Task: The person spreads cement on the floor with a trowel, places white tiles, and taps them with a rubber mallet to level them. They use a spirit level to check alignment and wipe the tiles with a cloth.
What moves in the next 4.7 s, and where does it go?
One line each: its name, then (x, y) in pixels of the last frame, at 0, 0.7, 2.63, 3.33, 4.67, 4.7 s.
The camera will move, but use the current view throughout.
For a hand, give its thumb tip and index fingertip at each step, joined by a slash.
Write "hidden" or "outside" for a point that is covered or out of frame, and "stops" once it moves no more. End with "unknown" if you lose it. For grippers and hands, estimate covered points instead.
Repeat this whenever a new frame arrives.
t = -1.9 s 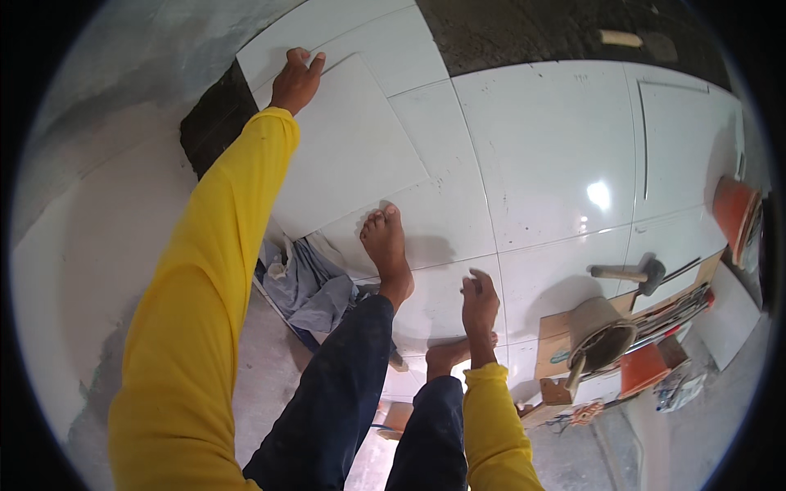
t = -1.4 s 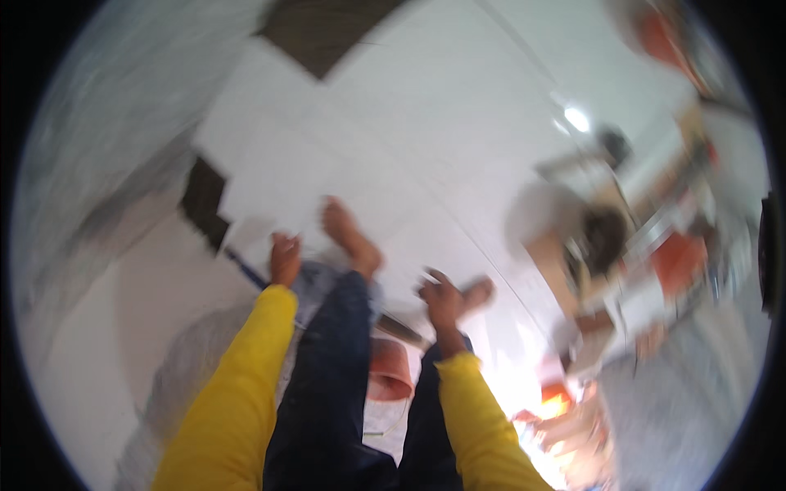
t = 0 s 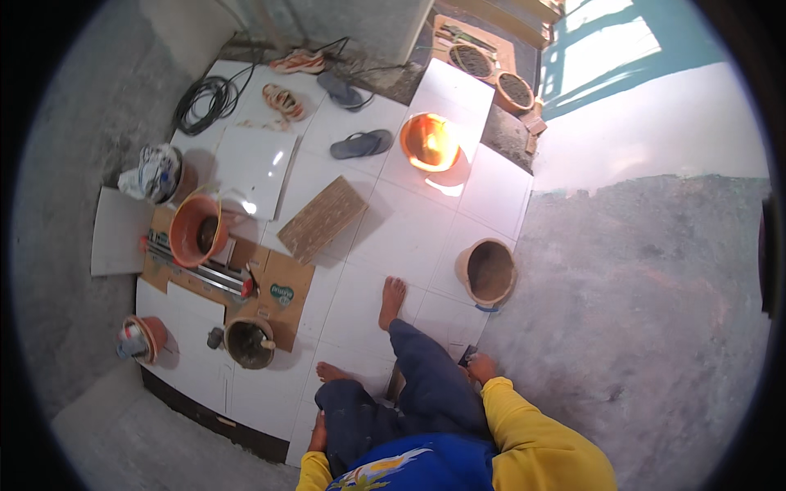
orange mortar bucket with yellow handle: (472, 60) (472, 60) (487, 18) (473, 52) (267, 373) (267, 382)
left hand: (319, 410)/(325, 409) (370, 75)/(355, 69) unknown
right hand: (467, 364)/(470, 358) (540, 238)/(540, 243) (495, 22)/(498, 27) (475, 16)/(471, 30) (221, 351)/(237, 346) (221, 363)/(236, 358)

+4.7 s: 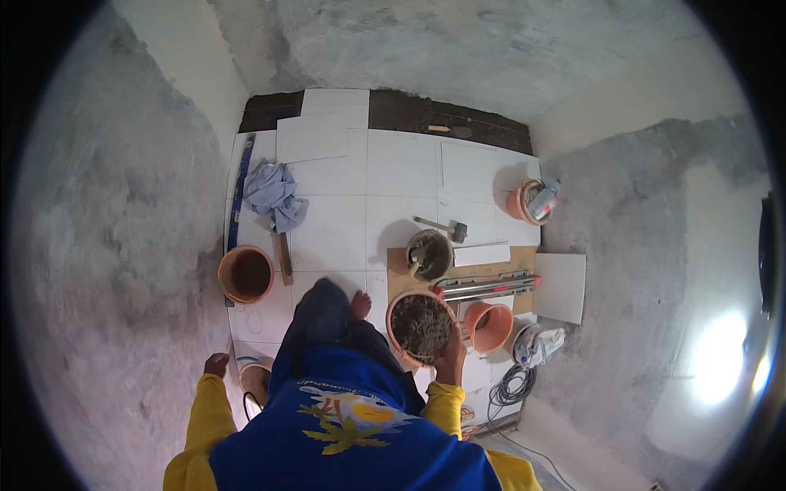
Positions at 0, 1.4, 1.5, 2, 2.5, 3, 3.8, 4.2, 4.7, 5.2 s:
orange mortar bucket with yellow handle: (421, 327) (396, 138) (400, 138) (400, 138) (400, 138) (399, 117) (402, 111) (418, 106) (449, 105) (430, 97)
trowel with wooden handle: (451, 130) (451, 130) (451, 130) (460, 149) (471, 179) (471, 169) stops
left hand: (228, 355)/(226, 354) (354, 171)/(346, 180) (361, 146)/(357, 159) (366, 138)/(359, 151) (359, 146)/(357, 156) (347, 154)/(353, 164) (375, 112)/(384, 119) (399, 95)/(405, 104) (423, 87)/(420, 100) (393, 62)/(400, 71)
right hand: (459, 325)/(447, 325) (412, 135)/(416, 142) (432, 132)/(433, 138) (447, 152)/(446, 160) (462, 174)/(466, 187) (395, 124)/(401, 131) (428, 94)/(436, 101) (444, 94)/(446, 101) (476, 103)/(477, 108) (460, 108)/(454, 113)

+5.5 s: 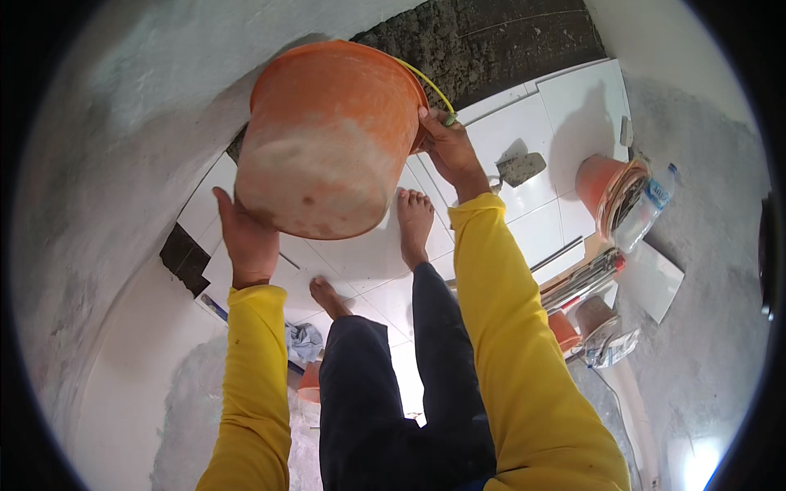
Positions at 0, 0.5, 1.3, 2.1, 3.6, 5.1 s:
orange mortar bucket with yellow handle: (329, 139) (245, 281) (452, 431) (390, 433) (373, 423) (373, 423)
empty orange bucket: (311, 382) (311, 382) (311, 382) (311, 382) (311, 382) (380, 441)
left hand: (212, 196)/(254, 166) (169, 322)/(189, 292) (420, 468)/(421, 456) (456, 446)/(459, 437) (388, 431)/(385, 421) (408, 435)/(407, 430)
right hand: (421, 110)/(410, 117) (274, 363)/(270, 360) (435, 481)/(449, 469) (381, 443)/(377, 439) (377, 413)/(382, 408) (409, 408)/(414, 404)

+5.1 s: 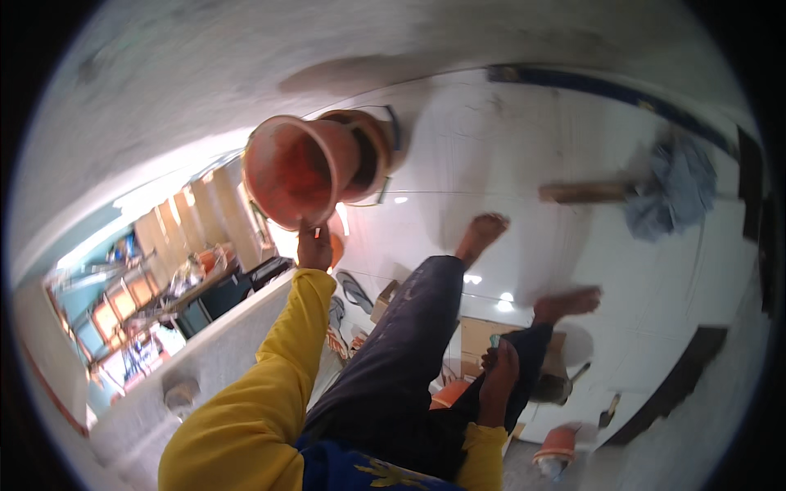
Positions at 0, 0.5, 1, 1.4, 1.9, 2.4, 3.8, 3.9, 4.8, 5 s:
trowel with wooden handle: (609, 411) (609, 411) (609, 411) (609, 411) (604, 402) (673, 391) (669, 386) (668, 388) (657, 393) (656, 395)
empty orange bucket: (298, 171) (405, 224) (405, 224) hidden hidden hidden hidden hidden hidden hidden
left hand: (300, 222)/(308, 213) (449, 363)/(457, 319) (602, 470)/(610, 461) outside (703, 378)/(707, 371) (726, 384)/(731, 372) (721, 380)/(727, 371) (721, 381)/(726, 372) (719, 372)/(723, 364) (722, 364)/(726, 357)
right hand: (502, 342)/(497, 337) (550, 428)/(553, 420) (585, 476)/(580, 463) (625, 471)/(624, 462) (607, 397)/(601, 390) (665, 394)/(661, 397) (663, 393)/(661, 395) (660, 394)/(658, 396) (651, 396)/(650, 396) (647, 401)/(647, 402)

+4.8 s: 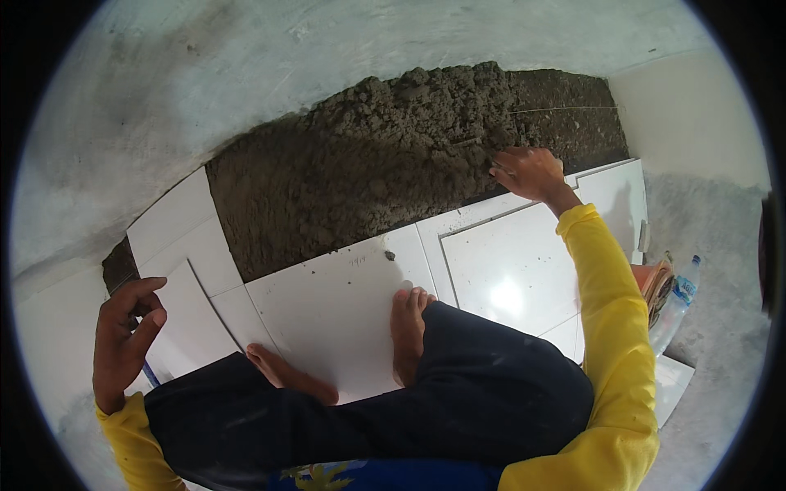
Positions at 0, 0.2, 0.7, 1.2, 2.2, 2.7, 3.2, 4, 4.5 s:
trowel with wooden handle: (481, 152) (487, 156) (426, 202) (428, 167) (342, 151) (238, 190) (250, 178) (399, 139) (337, 205)
left hand: (163, 314)/(161, 283) (157, 317)/(154, 291) (174, 318)/(170, 285) (171, 348)/(164, 311) (160, 380)/(152, 336) (164, 399)/(155, 353) (161, 400)/(150, 353) (159, 400)/(145, 351) (163, 394)/(149, 343)
right hand: (495, 170)/(500, 162) (510, 172)/(513, 163) (449, 212)/(455, 201) (450, 199)/(464, 192) (327, 175)/(334, 176) (226, 207)/(234, 214) (238, 201)/(247, 205) (389, 164)/(395, 172) (338, 228)/(344, 227)

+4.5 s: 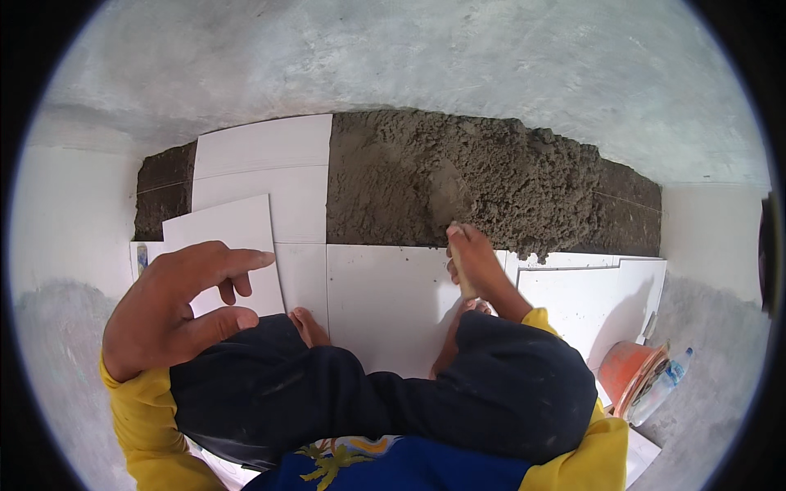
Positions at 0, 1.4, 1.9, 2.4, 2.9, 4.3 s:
trowel with wooden handle: (451, 211) (483, 188) (604, 207) (546, 171) (496, 230) (578, 239)
left hand: (258, 330)/(262, 259) (303, 279)/(325, 226) (291, 263)/(305, 214) (303, 269)/(313, 221) (307, 259)/(319, 212) (285, 269)/(301, 222)
right hand: (450, 230)/(447, 232) (499, 209)/(493, 214) (599, 216)/(583, 216) (554, 191)/(543, 199) (512, 255)/(510, 260) (582, 256)/(570, 264)

